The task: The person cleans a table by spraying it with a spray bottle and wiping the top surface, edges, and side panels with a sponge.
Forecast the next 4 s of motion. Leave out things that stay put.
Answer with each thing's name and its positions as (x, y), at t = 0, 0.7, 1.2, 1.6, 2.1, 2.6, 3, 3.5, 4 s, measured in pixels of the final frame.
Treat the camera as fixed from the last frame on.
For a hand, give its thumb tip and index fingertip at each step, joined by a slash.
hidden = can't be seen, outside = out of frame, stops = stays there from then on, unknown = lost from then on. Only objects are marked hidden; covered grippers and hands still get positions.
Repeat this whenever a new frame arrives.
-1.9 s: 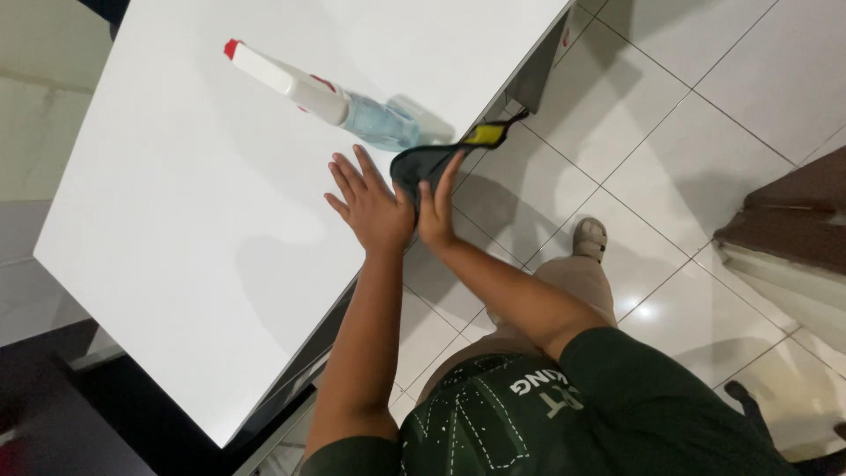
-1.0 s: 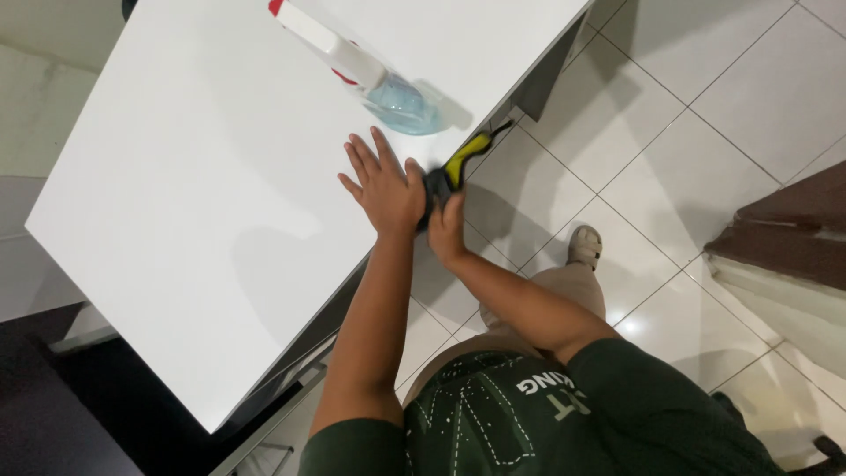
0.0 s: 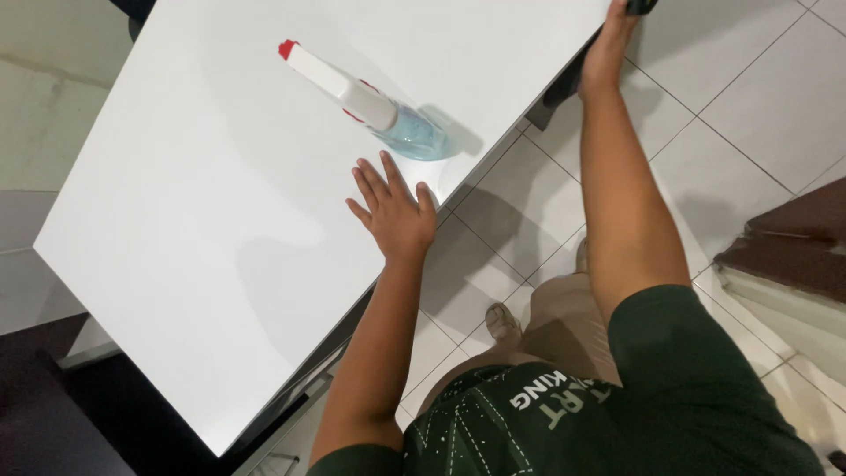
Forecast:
gray and yellow cleaning cloth: (619, 19) (427, 235) (469, 123) (399, 225) (387, 223) (472, 130) (355, 277) (494, 105) (458, 192)
left hand: (421, 184)/(381, 153) (408, 157)/(374, 121) (335, 256)/(298, 226) (333, 257)/(297, 225) (331, 262)/(300, 229) (333, 268)/(302, 235) (334, 266)/(301, 235) (347, 267)/(315, 237) (354, 252)/(317, 227)
right hand: (619, 6)/outside (433, 229)/(433, 204) (454, 133)/(487, 105) (423, 214)/(410, 197) (391, 225)/(396, 205) (464, 137)/(481, 117) (372, 268)/(358, 256) (490, 120)/(502, 96) (463, 182)/(456, 162)

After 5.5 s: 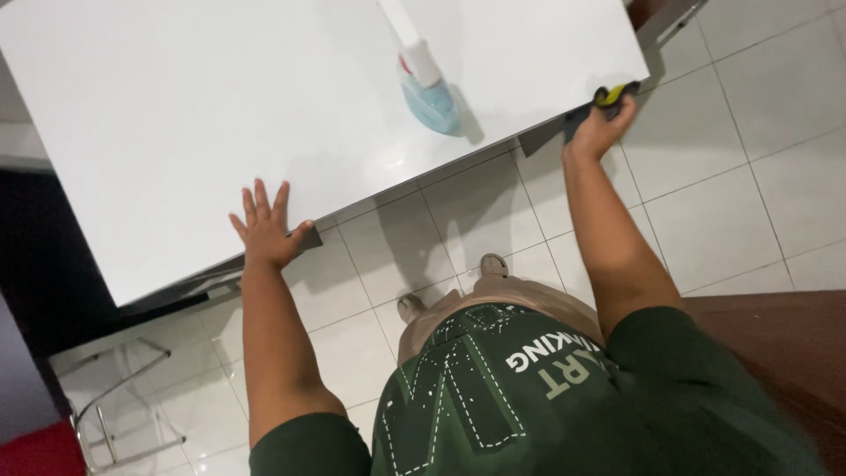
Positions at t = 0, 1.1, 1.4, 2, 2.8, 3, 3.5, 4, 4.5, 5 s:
gray and yellow cleaning cloth: (601, 102) (413, 171) (422, 189) (525, 112) (562, 104) (463, 154) (514, 187) (616, 99) (464, 187) (588, 94)
left hand: (316, 221)/(285, 184) (351, 210)/(346, 137) (338, 197)/(355, 128) (337, 199)/(355, 132) (352, 200)/(374, 134) (354, 198)/(375, 131) (350, 200)/(373, 135) (354, 202)/(371, 144) (350, 200)/(372, 136) (354, 201)/(377, 134)
right hand: (595, 101)/(619, 88) (412, 180)/(416, 167) (427, 188)/(439, 167) (514, 119)/(544, 111) (547, 110)/(572, 93) (464, 160)/(478, 143) (523, 190)/(527, 167) (612, 99)/(635, 89) (483, 181)/(484, 161) (569, 108)/(592, 79)

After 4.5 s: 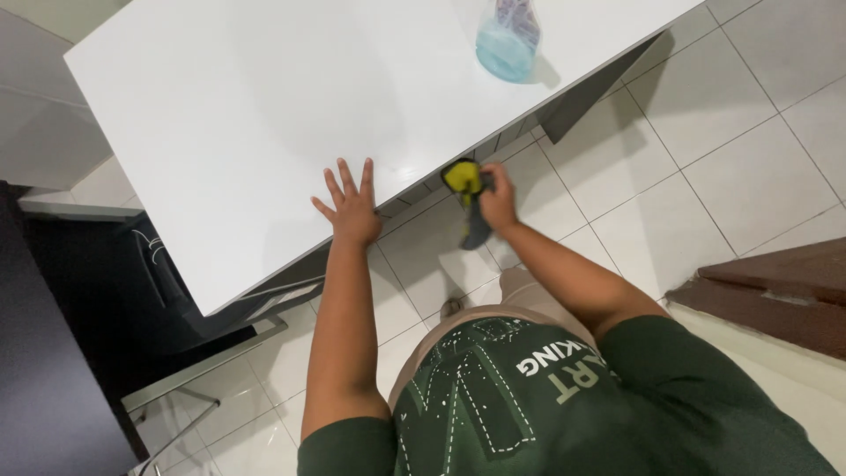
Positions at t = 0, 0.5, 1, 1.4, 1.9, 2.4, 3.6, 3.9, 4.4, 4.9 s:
gray and yellow cleaning cloth: (471, 196) (582, 85) (419, 199) (540, 113) (420, 219) (593, 101) (522, 144) (483, 153) (464, 196) (434, 187)
left hand: (355, 224)/(370, 161) (359, 224)/(373, 158) (358, 216)/(367, 149) (359, 221)/(369, 155) (366, 223)/(372, 156) (385, 223)/(374, 160) (378, 223)/(369, 155) (367, 225)/(370, 155) (361, 228)/(368, 156) (361, 230)/(367, 159)
right hand: (490, 187)/(487, 167) (565, 101)/(583, 69) (433, 205)/(420, 178) (530, 128)/(545, 88) (432, 217)/(422, 187) (601, 102)/(626, 64) (526, 145)/(553, 101) (484, 167)/(508, 123) (476, 196)/(484, 161) (438, 194)/(452, 155)

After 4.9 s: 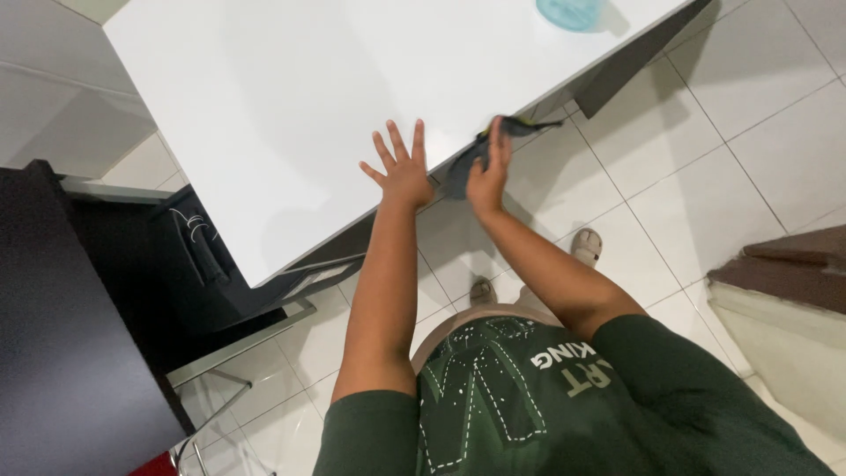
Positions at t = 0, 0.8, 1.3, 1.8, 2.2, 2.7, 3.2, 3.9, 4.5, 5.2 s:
gray and yellow cleaning cloth: (481, 151) (679, 25) (507, 140) (467, 146) (479, 117) (492, 149) (542, 78) outside (574, 110) (627, 57)
left hand: (411, 193)/(417, 121) (449, 186)/(419, 124) (447, 194)/(421, 129) (441, 197)/(416, 126) (447, 197)/(419, 130) (429, 197)/(399, 137) (408, 193)/(379, 144) (438, 184)/(380, 155) (441, 185)/(383, 156) (444, 184)/(387, 152)
right hand: (484, 159)/(502, 117) (686, 19)/outside (495, 164)/(507, 121) (471, 181)/(440, 154) (498, 152)/(471, 135) (483, 167)/(476, 166) (554, 103)/(546, 100) (730, 12)/outside (586, 101)/(597, 63) (628, 57)/(644, 35)

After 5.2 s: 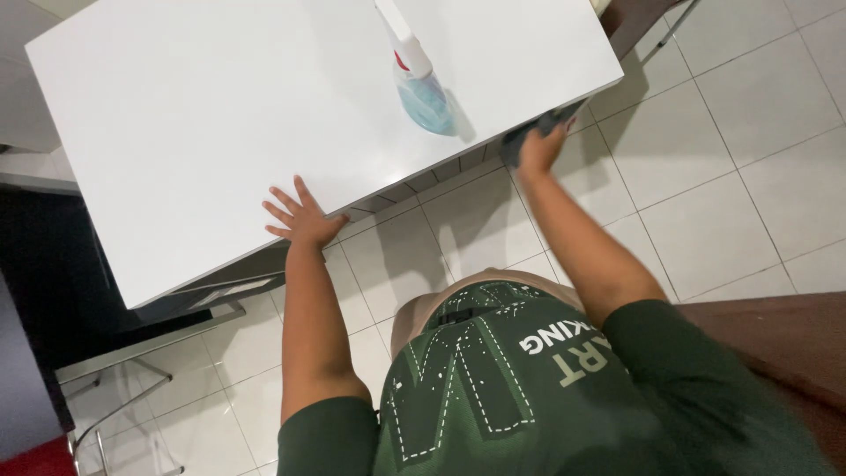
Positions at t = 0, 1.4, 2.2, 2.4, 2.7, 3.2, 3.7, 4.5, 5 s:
spray bottle with blue liquid: (419, 86) (419, 86) (419, 86) (305, 86) (324, 263) (247, 350) (151, 347) (409, 139) (409, 139)
gray and yellow cleaning cloth: (535, 132) (374, 244) (512, 213) (513, 205) (501, 213) (419, 264) (447, 278) (493, 251) (513, 188)
left hand: (350, 220)/(295, 179) (344, 235)/(312, 183) (368, 23)/(262, 1) outside (343, 198)/(317, 171) (255, 291)/(246, 285) (165, 281)/(126, 276) (242, 220)/(173, 195) (261, 276)/(228, 251)
right hand: (536, 133)/(552, 116) (378, 233)/(379, 200) (526, 215)/(505, 176) (529, 208)/(509, 167) (517, 217)/(495, 178) (440, 266)/(404, 242) (464, 284)/(432, 258) (506, 251)/(494, 217) (494, 221)/(501, 185)

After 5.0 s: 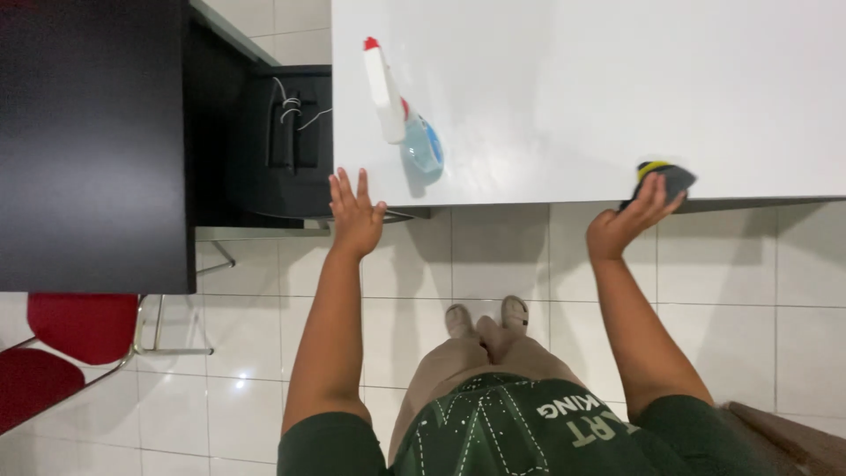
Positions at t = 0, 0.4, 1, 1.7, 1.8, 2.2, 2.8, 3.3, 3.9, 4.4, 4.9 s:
gray and yellow cleaning cloth: (660, 182) (572, 165) (500, 189) (741, 236) (703, 215) (469, 89) (663, 110) (675, 72) (528, 85) outside (796, 65)
left hand: (383, 202)/(362, 171) (438, 200)/(411, 164) (487, 192)/(484, 163) (441, 211)/(444, 180) (446, 195)/(438, 155) (464, 125)/(452, 76) (468, 117)/(451, 79) (480, 121)/(467, 85) (497, 122)/(487, 86) (613, 175)/(655, 144) (669, 141)/(711, 86)
right hand: (622, 214)/(650, 175) (548, 201)/(557, 168) (505, 208)/(492, 194) (742, 245)/outside (696, 225)/(812, 202) (461, 132)/(446, 100) (618, 123)/(612, 109) (663, 91)/(647, 71) (539, 113)/(521, 98) outside (738, 74)/(746, 72)

